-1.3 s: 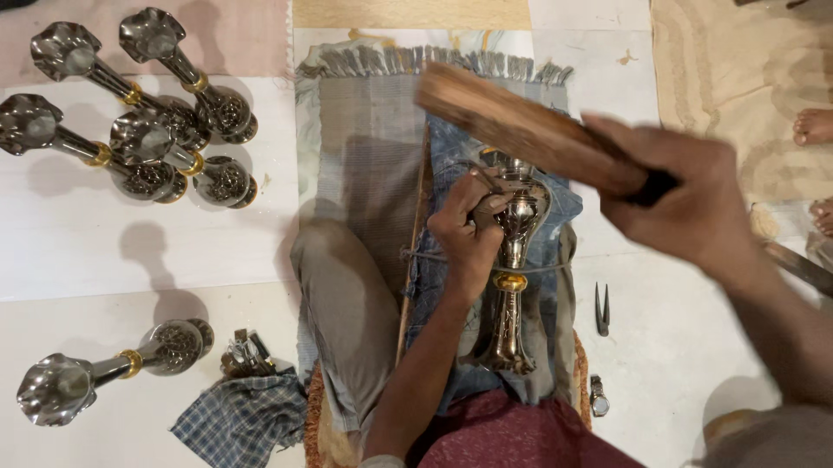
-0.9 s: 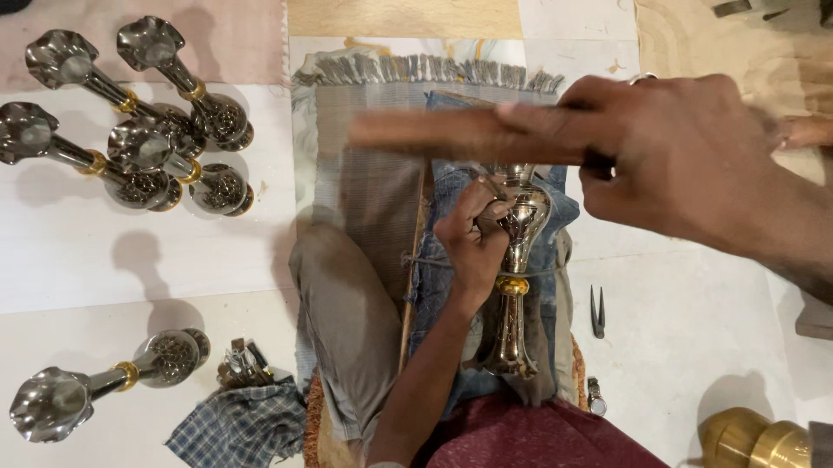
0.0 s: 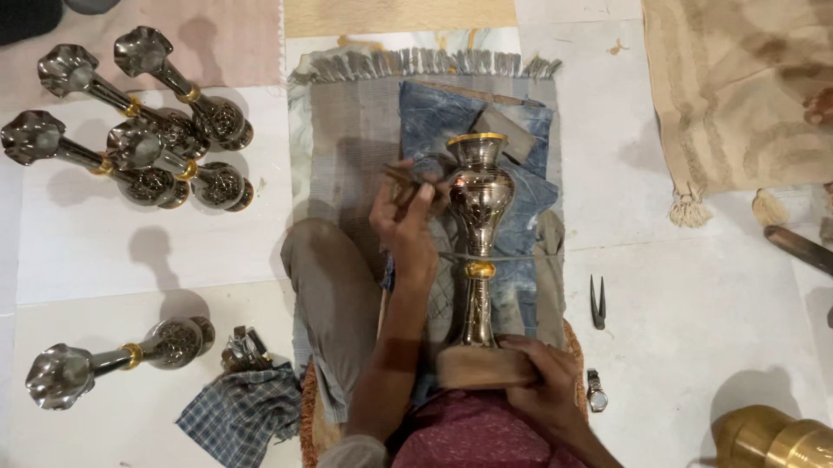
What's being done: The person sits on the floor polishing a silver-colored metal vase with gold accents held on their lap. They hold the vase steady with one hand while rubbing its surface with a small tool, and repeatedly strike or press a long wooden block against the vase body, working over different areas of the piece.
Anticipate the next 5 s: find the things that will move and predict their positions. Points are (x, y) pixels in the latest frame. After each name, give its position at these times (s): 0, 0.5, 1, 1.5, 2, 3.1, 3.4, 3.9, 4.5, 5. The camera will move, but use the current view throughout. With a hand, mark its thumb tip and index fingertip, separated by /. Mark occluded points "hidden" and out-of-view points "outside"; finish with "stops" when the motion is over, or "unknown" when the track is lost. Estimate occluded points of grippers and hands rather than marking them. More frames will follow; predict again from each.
long wooden striking block: (492, 367) (463, 404) (471, 405) (475, 406) (473, 404) (589, 256) (619, 249) (582, 277) (599, 279) (633, 212)
small metal engraving chisel: (410, 182) (461, 293) (457, 289) (448, 264) (442, 227) (539, 184) (540, 196) (538, 211) (530, 204) (516, 179)
left hand: (428, 188)/(411, 162) (474, 307)/(467, 282) (471, 302)/(462, 276) (462, 274)/(452, 244) (457, 237)/(451, 208) (517, 189)/(553, 176) (512, 190)/(552, 191) (512, 196)/(551, 202) (504, 193)/(542, 198) (498, 187)/(522, 172)
right hand: (499, 375)/(512, 347) (493, 378)/(500, 348) (507, 373)/(505, 362) (487, 380)/(499, 343) (496, 369)/(487, 345) (562, 301)/(587, 257) (580, 294)/(606, 250) (550, 311)/(582, 279) (566, 309)/(597, 275) (609, 271)/(631, 212)

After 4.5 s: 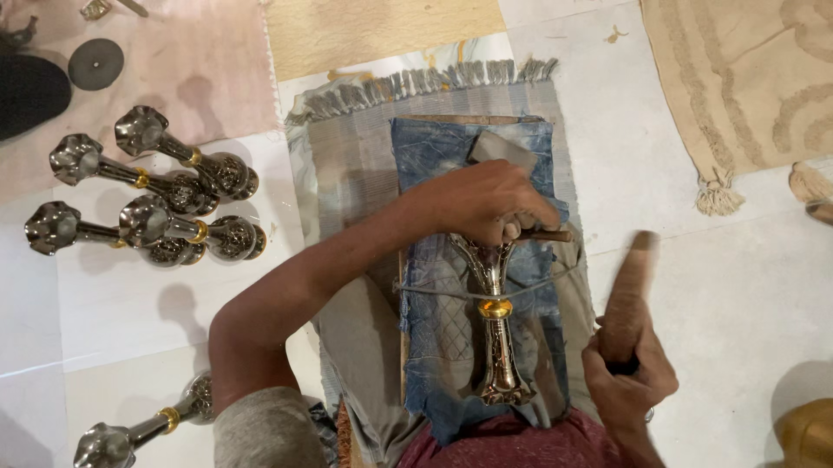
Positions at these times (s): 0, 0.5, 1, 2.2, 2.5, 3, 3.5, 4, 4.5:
long wooden striking block: (626, 304) (653, 234) (562, 181) (611, 251) (601, 286) (603, 310) (636, 242) (529, 201) (578, 235)
small metal engraving chisel: (540, 235) (521, 211) (494, 206) (531, 224) (534, 238) (527, 246) (504, 227) (470, 230) (496, 223)
left hand: (511, 225)/(551, 228) (503, 221)/(526, 205) (475, 220)/(494, 187) (511, 229)/(544, 216) (509, 243)/(548, 232) (503, 241)/(536, 243) (491, 234)/(513, 207) (465, 233)/(471, 212) (476, 221)/(496, 200)
right hand: (594, 338)/(623, 300) (635, 298)/(651, 236) (630, 234)/(593, 168) (627, 304)/(638, 254) (608, 335)/(620, 304) (597, 335)/(612, 312) (641, 283)/(651, 224) (649, 246)/(584, 189) (577, 290)/(581, 224)

